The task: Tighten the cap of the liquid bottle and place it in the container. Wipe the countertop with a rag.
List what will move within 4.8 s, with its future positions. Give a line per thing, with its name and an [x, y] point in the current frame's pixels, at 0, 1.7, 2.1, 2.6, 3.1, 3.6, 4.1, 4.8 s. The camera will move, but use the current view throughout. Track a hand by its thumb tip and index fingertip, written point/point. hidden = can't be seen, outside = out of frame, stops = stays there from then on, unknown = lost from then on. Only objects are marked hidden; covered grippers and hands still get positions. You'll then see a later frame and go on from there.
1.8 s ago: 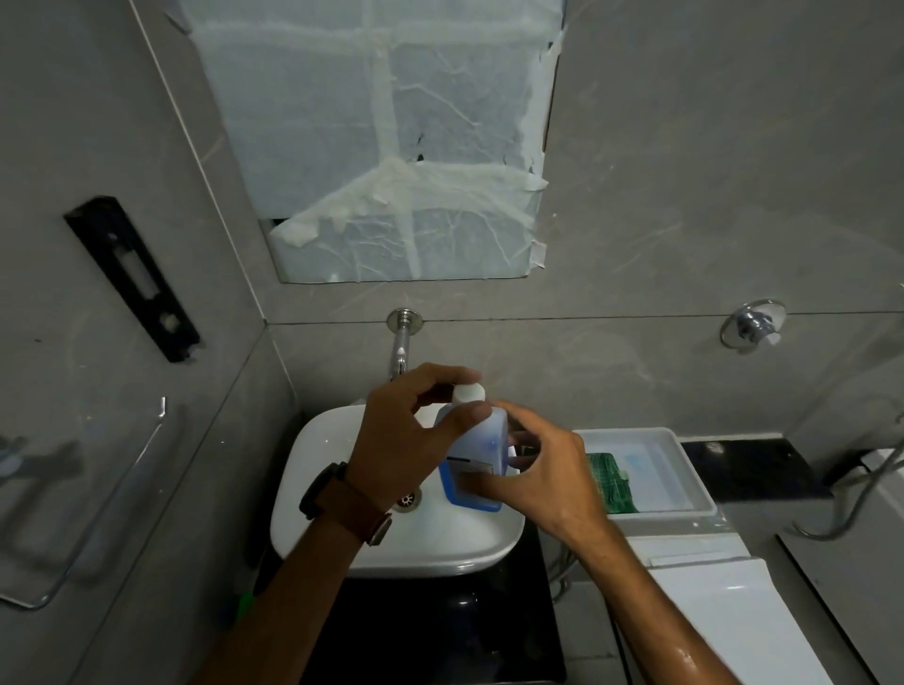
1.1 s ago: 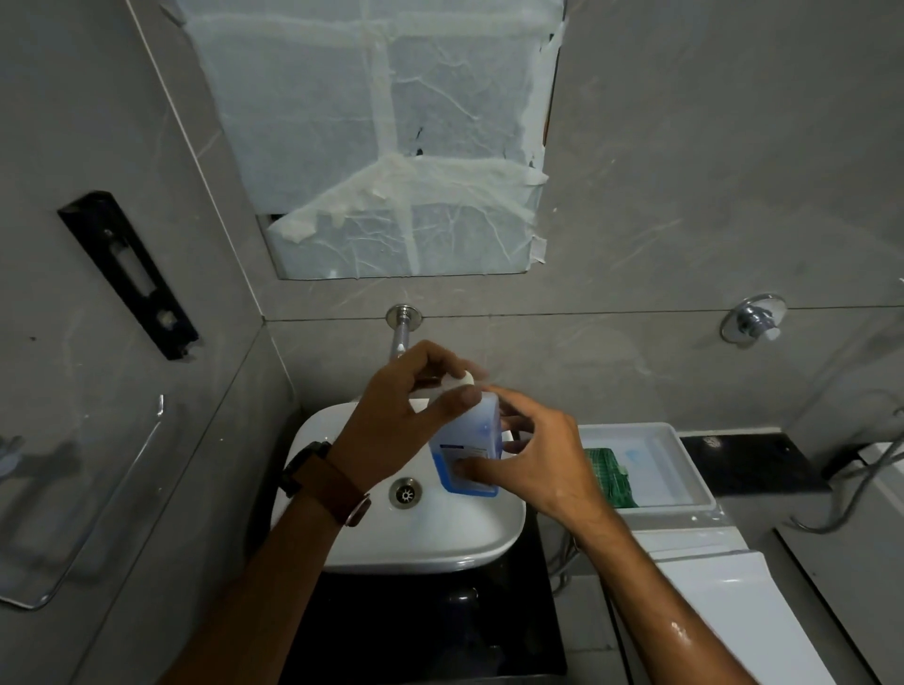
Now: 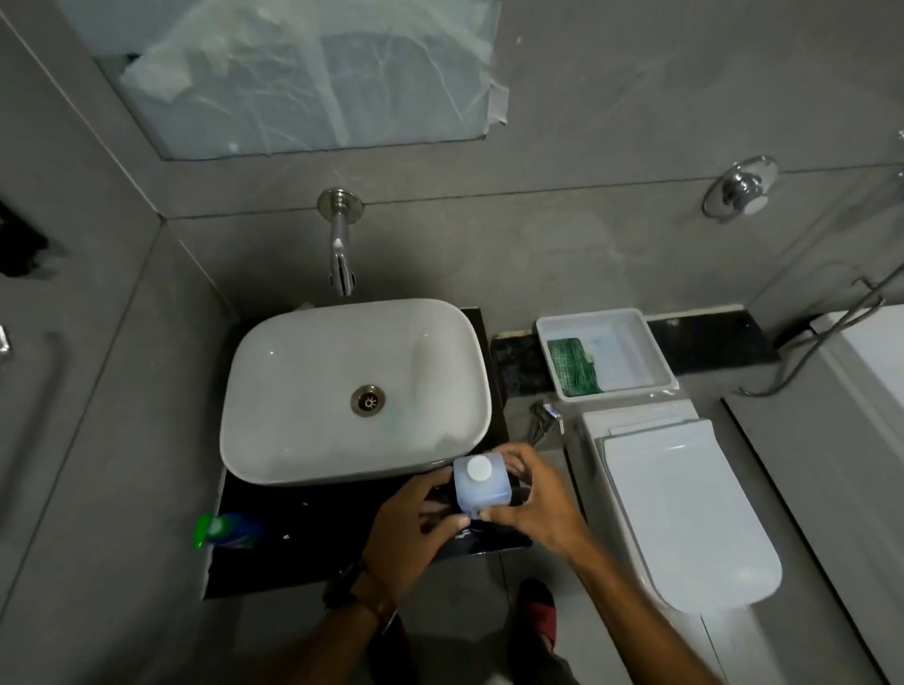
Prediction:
translucent bottle of blue liquid with white cap: [482, 484] [627, 364] [632, 337] [625, 331] stops
green checkered rag: [573, 366] [573, 366] [573, 366] [573, 366] [572, 354] [566, 353] [520, 422] [462, 485]
left hand: [465, 521]/[454, 473] [636, 374]/[622, 359] [644, 336]/[638, 329] [632, 331]/[622, 324] [565, 386]/[552, 365] [564, 386]/[551, 371] [491, 469]/[479, 448] [280, 548]/[228, 567]
right hand: [484, 516]/[496, 460] [650, 377]/[645, 361] [651, 346]/[648, 344] [642, 337]/[639, 336] [571, 364]/[581, 347] [572, 364]/[573, 355] [531, 440]/[525, 422] [460, 521]/[464, 482]

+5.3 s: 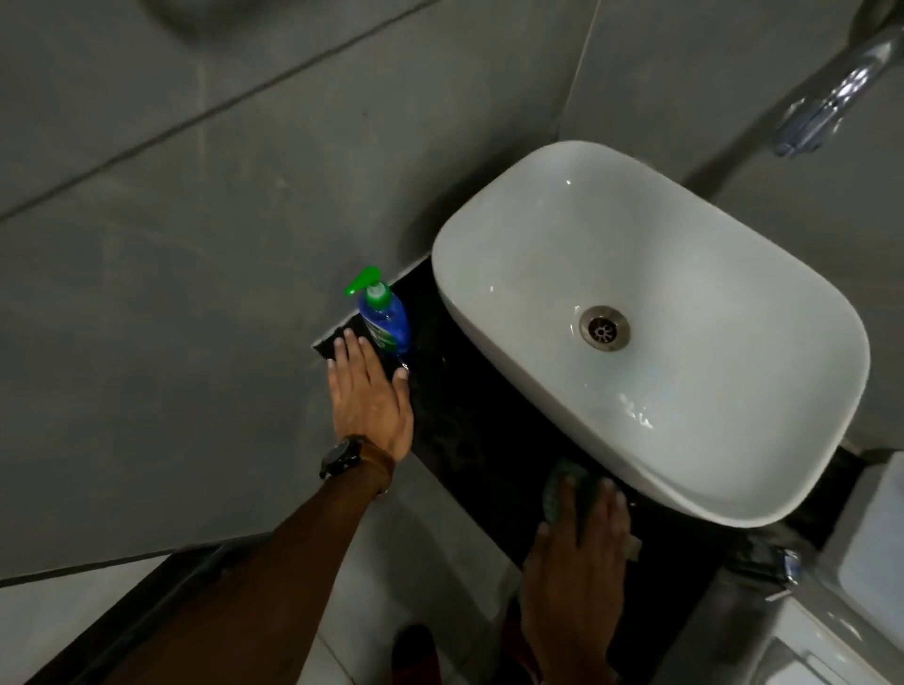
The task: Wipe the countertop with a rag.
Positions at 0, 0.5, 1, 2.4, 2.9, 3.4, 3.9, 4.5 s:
green checkered rag: [571, 497] [439, 361] [634, 522] [469, 439] [660, 538] [666, 536] [485, 459] [437, 376]
right hand: [547, 530]/[575, 486] [421, 383]/[438, 344] [625, 557]/[637, 512] [463, 474]/[473, 427] [642, 560]/[664, 523] [639, 553]/[676, 520] [467, 487]/[488, 445] [425, 404]/[436, 362]

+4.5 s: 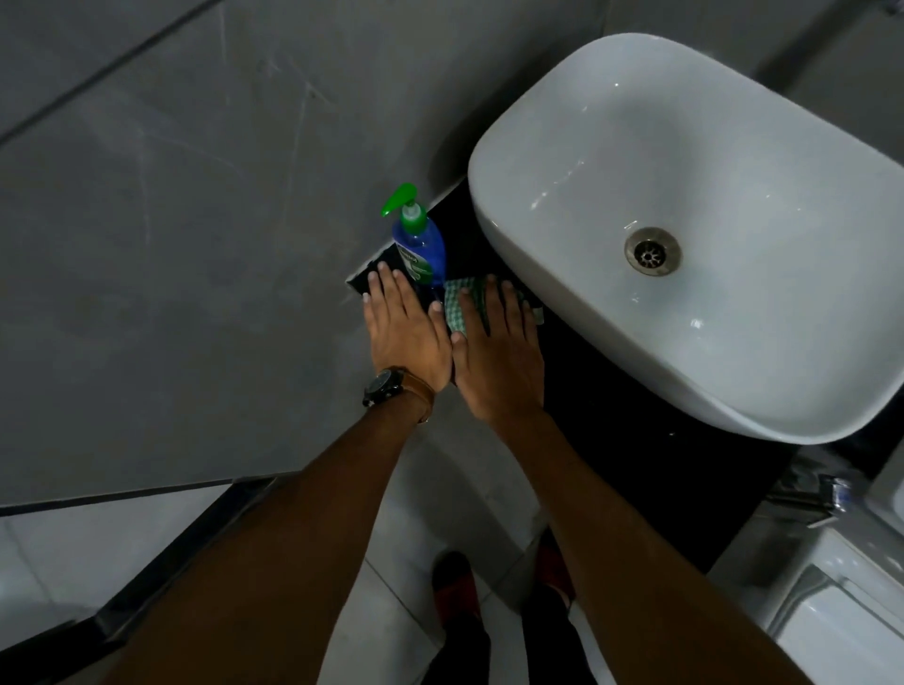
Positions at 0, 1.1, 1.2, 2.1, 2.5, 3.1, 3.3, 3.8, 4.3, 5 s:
green checkered rag: [473, 305] [625, 467] [593, 443] [546, 394] [645, 479] [481, 303] [481, 307] [615, 479] [867, 539] outside
left hand: [428, 304]/[392, 274] [431, 305]/[392, 278] [430, 305]/[391, 277] [433, 309]/[393, 277] [435, 311]/[397, 279] [432, 305]/[394, 276] [431, 306]/[393, 276] [456, 345]/[409, 319] [793, 521]/[737, 463] outside
right hand: [462, 334]/[471, 292] [605, 499]/[627, 453] [570, 477]/[591, 428] [535, 434]/[548, 383] [622, 508]/[644, 464] [469, 331]/[478, 286] [471, 342]/[477, 296] [613, 531]/[607, 475] [848, 581]/[864, 526] outside

